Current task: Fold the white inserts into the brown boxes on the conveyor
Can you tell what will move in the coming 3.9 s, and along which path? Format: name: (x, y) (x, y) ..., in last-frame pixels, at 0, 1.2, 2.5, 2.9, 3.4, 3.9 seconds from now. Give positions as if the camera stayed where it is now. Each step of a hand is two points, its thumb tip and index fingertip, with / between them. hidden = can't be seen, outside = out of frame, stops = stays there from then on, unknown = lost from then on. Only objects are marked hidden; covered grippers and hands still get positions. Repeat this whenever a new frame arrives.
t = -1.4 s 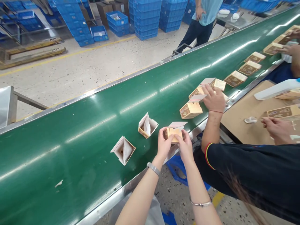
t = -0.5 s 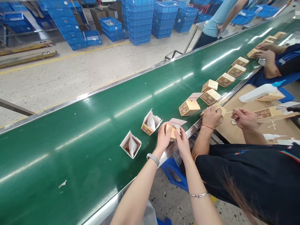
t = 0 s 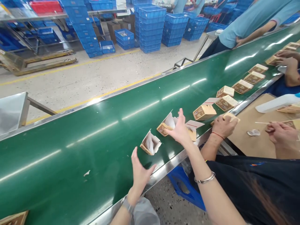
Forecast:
brown box with white insert: (167, 125) (75, 197) (115, 162) (125, 155) (138, 147) (153, 136)
left hand: (153, 163)/(140, 149) (107, 183)/(108, 172) (134, 152)/(129, 144) (137, 149)/(133, 141) (145, 144)/(142, 137) (140, 183)/(132, 173)
right hand: (163, 128)/(179, 109) (118, 161)/(121, 151) (141, 158)/(138, 151) (140, 149)/(148, 141) (145, 142)/(150, 137) (142, 162)/(145, 146)

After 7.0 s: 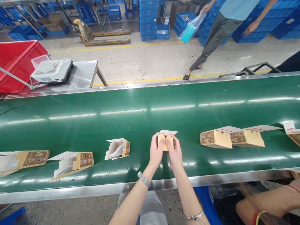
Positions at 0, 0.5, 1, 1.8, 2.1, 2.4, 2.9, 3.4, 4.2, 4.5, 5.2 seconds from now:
brown box with white insert: (166, 141) (194, 146) stops
brown box with white insert: (118, 149) (118, 149) (133, 151) (156, 148) (159, 148) (162, 146) (164, 152) stops
brown box with white insert: (74, 164) (74, 164) (74, 164) (74, 164) (74, 164) (74, 164) (125, 164) (126, 160) (136, 157) (126, 166) (126, 166)
brown box with white insert: (28, 160) (28, 160) (28, 160) (28, 160) (28, 160) (28, 160) (28, 160) (28, 160) (28, 160) (28, 160) (90, 161)
left hand: (162, 139)/(160, 133) (163, 159)/(159, 149) (146, 163)/(145, 151) (158, 144)/(156, 138) (162, 144)/(160, 138) (168, 143)/(162, 134) (136, 181)/(129, 169) (143, 169)/(144, 160) (149, 152)/(146, 146) (138, 167)/(136, 158) (123, 160)/(128, 153)
right hand: (167, 138)/(169, 135) (184, 147)/(188, 141) (145, 160)/(148, 147) (163, 144)/(167, 139) (165, 143)/(171, 139) (169, 141)/(173, 137) (140, 172)/(142, 155) (146, 165)/(147, 156) (153, 151)/(159, 146) (158, 159)/(166, 150) (129, 166)/(127, 156)

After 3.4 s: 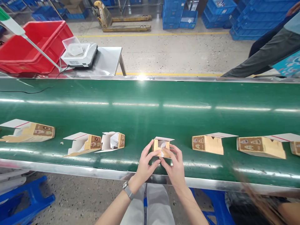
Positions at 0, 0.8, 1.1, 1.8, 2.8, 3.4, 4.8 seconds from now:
brown box with white insert: (162, 148) (168, 147) (275, 156) stops
brown box with white insert: (113, 141) (113, 141) (113, 141) (126, 142) (140, 163) (169, 143) (229, 151)
left hand: (159, 159)/(160, 152) (166, 145)/(163, 139) (155, 157)/(153, 148) (142, 148)/(145, 142) (139, 178)/(141, 169) (162, 154)/(163, 143) (155, 175)/(159, 172)
right hand: (163, 157)/(164, 149) (169, 145)/(174, 141) (177, 153)/(185, 145) (146, 155)/(145, 145) (157, 169)/(155, 156) (173, 157)/(175, 149) (179, 166)/(178, 159)

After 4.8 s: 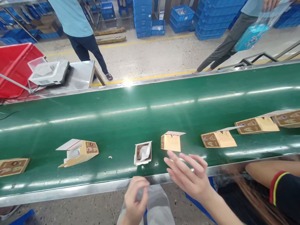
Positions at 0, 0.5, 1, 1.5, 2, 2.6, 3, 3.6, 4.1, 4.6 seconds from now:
brown box with white insert: (143, 153) (143, 153) (160, 152) (164, 151) (174, 148) (172, 155) (172, 155) (172, 155) (172, 155) hidden
brown box with white insert: (81, 152) (81, 152) (81, 152) (81, 152) (81, 152) (109, 155) (112, 154) (138, 149) (141, 155) (141, 155)
brown box with white insert: (13, 167) (13, 167) (13, 167) (13, 167) (13, 167) (13, 167) (13, 167) (13, 167) (13, 167) (29, 176)
left hand: (148, 184)/(151, 180) (152, 167)/(150, 158) (158, 160)/(161, 154) (163, 147)/(159, 141) (176, 152)/(168, 139) (136, 162)/(132, 151) (135, 150)/(130, 143) (147, 143)/(144, 140) (120, 174)/(119, 167) (93, 171)/(90, 162)
right hand: (170, 169)/(165, 161) (179, 162)/(179, 149) (164, 160)/(160, 155) (167, 147)/(170, 143) (184, 147)/(189, 142) (135, 160)/(136, 146) (142, 149)/(144, 149) (151, 144)/(156, 138) (160, 164)/(162, 156) (97, 173)/(100, 156)

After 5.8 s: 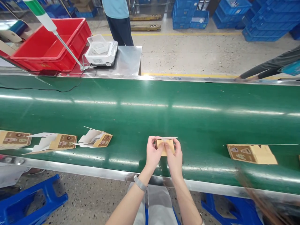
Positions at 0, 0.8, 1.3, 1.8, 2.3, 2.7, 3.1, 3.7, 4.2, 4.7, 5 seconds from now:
brown box with white insert: (165, 146) (196, 168) stops
brown box with white insert: (96, 139) (96, 139) (105, 149) (115, 148) (132, 146) (143, 145) (152, 146) (197, 160) stops
brown box with white insert: (56, 142) (56, 142) (56, 142) (56, 142) (56, 142) (56, 142) (56, 142) (56, 142) (113, 153) (118, 155) (126, 154)
left hand: (165, 141)/(160, 140) (110, 153)/(101, 146) (125, 154)/(125, 146) (129, 145)/(126, 140) (140, 141)/(137, 137) (146, 141)/(143, 136) (149, 143)/(149, 134) (150, 172)/(148, 159) (124, 157)/(119, 150) (136, 158)/(139, 156) (140, 150)/(131, 141)
right hand: (166, 142)/(170, 138) (144, 160)/(145, 150) (130, 153)/(133, 140) (136, 144)/(143, 138) (144, 140)/(149, 136) (149, 139)/(155, 134) (157, 145)/(163, 135) (168, 158)/(172, 146) (133, 159)/(139, 142) (141, 158)/(141, 152) (146, 150)/(154, 141)

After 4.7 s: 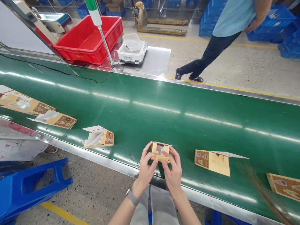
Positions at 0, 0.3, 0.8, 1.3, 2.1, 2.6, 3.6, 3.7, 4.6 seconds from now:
brown box with white insert: (161, 152) (167, 153) (179, 157) (186, 180) (186, 180) (186, 180) (186, 180) (186, 180) hidden
brown box with white insert: (100, 137) (100, 137) (100, 137) (100, 137) (130, 155) (138, 159) (115, 181) stops
brown box with white insert: (59, 120) (59, 120) (59, 120) (59, 120) (59, 120) (59, 120) (83, 143) (81, 145) (103, 145)
left hand: (157, 158)/(159, 156) (162, 151)/(152, 139) (171, 151)/(170, 146) (123, 169)/(114, 165) (135, 152)/(128, 144) (145, 153)/(142, 147) (112, 147)/(110, 140) (115, 150)/(115, 141) (129, 142)/(129, 137)
right hand: (162, 159)/(162, 153) (169, 152)/(176, 144) (177, 152)/(178, 147) (156, 169)/(155, 158) (141, 149)/(149, 139) (149, 151)/(152, 145) (116, 148)/(123, 134) (120, 150)/(125, 136) (132, 139)/(135, 135)

